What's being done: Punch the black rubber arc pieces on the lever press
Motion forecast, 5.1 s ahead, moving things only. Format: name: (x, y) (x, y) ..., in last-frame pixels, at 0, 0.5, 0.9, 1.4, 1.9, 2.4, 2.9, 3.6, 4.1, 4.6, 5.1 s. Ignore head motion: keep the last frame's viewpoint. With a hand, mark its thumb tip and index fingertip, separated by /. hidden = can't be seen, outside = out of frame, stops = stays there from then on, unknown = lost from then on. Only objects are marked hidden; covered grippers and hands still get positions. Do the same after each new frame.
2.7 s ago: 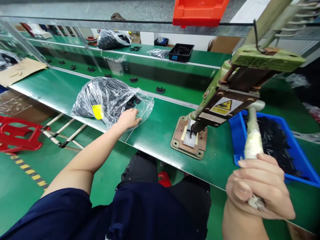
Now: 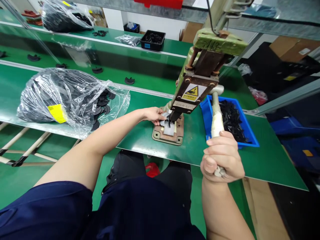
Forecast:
tape-wrapped press lever: (218, 125) (218, 125) (220, 123) (304, 88) stops
black rubber arc piece: (169, 122) (169, 122) (169, 122) (156, 133) (165, 151) (161, 155) (163, 150) (169, 155) (157, 86) stops
flat black arc piece: (164, 119) (164, 119) (164, 120) (145, 134) (151, 152) (155, 153) (160, 151) (160, 150) (157, 85) stops
left hand: (169, 122)/(165, 120) (169, 122)/(166, 120) (169, 120)/(166, 120) (157, 130)/(150, 131) (166, 146)/(160, 145) (161, 146)/(155, 144) (166, 146)/(155, 151) (165, 139)/(159, 143) (159, 89)/(157, 91) (154, 107)/(151, 114) (153, 118)/(150, 122)
right hand: (207, 157)/(206, 160) (211, 160)/(208, 161) (221, 158)/(216, 156) (182, 133)/(190, 124) (164, 148)/(165, 145) (165, 154)/(163, 150) (165, 154)/(164, 150) (172, 154)/(171, 146) (212, 149)/(212, 144) (218, 130)/(222, 128) (219, 128)/(223, 125)

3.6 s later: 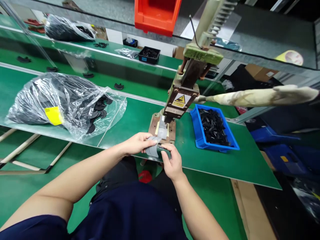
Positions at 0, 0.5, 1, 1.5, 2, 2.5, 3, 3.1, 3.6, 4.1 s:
tape-wrapped press lever: (253, 97) (253, 97) (253, 97) (253, 97) (253, 97) (253, 97) (253, 97) (253, 97) (244, 108) (200, 125)
black rubber arc piece: (161, 151) (151, 93) stops
flat black arc piece: (153, 147) (151, 92) stops
thin black strip: hidden hidden hidden hidden (217, 129) (174, 148) (169, 151) (164, 140) (164, 125) (163, 125)
left hand: (158, 139)/(152, 144) (153, 96)/(151, 97) (148, 112)/(146, 118) (148, 122)/(144, 126) (147, 122)/(143, 126) (164, 152)/(166, 143) (163, 151)/(166, 149) (159, 140)/(161, 139) (157, 127)/(162, 127) (157, 125)/(161, 125)
right hand: (164, 153)/(164, 146) (199, 149)/(199, 145) (205, 134)/(208, 132) (206, 132)/(209, 130) (215, 130)/(218, 126) (181, 154)/(188, 140) (171, 155)/(174, 140) (179, 148)/(183, 135) (257, 110)/(245, 108) (191, 148)/(189, 150)

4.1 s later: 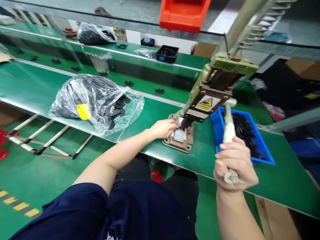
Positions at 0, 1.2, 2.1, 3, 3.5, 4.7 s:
black rubber arc piece: hidden hidden (172, 123) (176, 130) (179, 129) (179, 129)

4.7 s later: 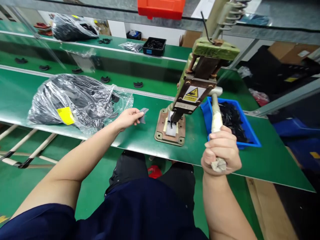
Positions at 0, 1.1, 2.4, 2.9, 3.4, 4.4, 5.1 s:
tape-wrapped press lever: (217, 123) (217, 123) (300, 87) stops
black rubber arc piece: (171, 123) (171, 123) (166, 129) (170, 145) (167, 148) (158, 121) (163, 85)
flat black arc piece: (143, 115) (167, 120) (155, 129) (158, 144) (161, 147) (157, 120) (163, 83)
left hand: (146, 113)/(140, 117) (169, 121)/(164, 120) (163, 125)/(157, 127) (170, 139)/(163, 141) (166, 137)/(160, 135) (158, 117)/(154, 121) (159, 106)/(157, 108)
right hand: (207, 150)/(209, 153) (209, 150)/(210, 154) (210, 122)/(229, 109) (168, 145)/(169, 143) (171, 150)/(170, 145) (188, 150)/(189, 143) (223, 129)/(229, 125)

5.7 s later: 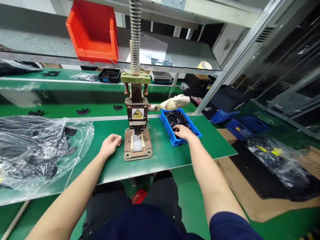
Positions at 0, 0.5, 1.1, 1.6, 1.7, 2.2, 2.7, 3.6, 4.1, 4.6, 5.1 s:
tape-wrapped press lever: (170, 103) (170, 103) (170, 103) (170, 103) (170, 103) (168, 105) (158, 128) (156, 126) (157, 127) stops
thin black strip: hidden (178, 121) (142, 160) (140, 163) (139, 157) (136, 137) (136, 137) (136, 136) (136, 136) (136, 136) hidden
black rubber arc piece: hidden hidden hidden hidden hidden hidden hidden (69, 146) (115, 137) (132, 135) (133, 138)
left hand: (122, 136)/(120, 138) (122, 136)/(119, 138) (140, 168)/(140, 160) (142, 167)/(139, 166) (139, 162)/(138, 158) (134, 138)/(133, 138) (134, 138)/(135, 139) (67, 151)/(69, 147) (117, 133)/(114, 138) (136, 135)/(130, 137) (137, 135)/(136, 135)
right hand: (172, 132)/(174, 129) (176, 123)/(178, 121) (148, 162)/(145, 158) (144, 165)/(139, 161) (147, 160)/(142, 155) (180, 105)/(168, 90) (154, 147)/(159, 150) (154, 149)/(156, 152) stops

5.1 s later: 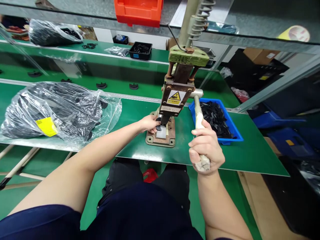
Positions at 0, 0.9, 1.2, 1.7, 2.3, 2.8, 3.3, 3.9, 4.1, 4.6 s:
flat black arc piece: hidden hidden hidden hidden (119, 110) (123, 112) (136, 116) (155, 122) stops
left hand: (163, 123)/(161, 123) (139, 116)/(139, 117) (109, 105)/(102, 103) (113, 112)/(112, 109) (122, 115)/(120, 112) (126, 116)/(122, 112) (148, 122)/(140, 123) (160, 121)/(154, 122) stops

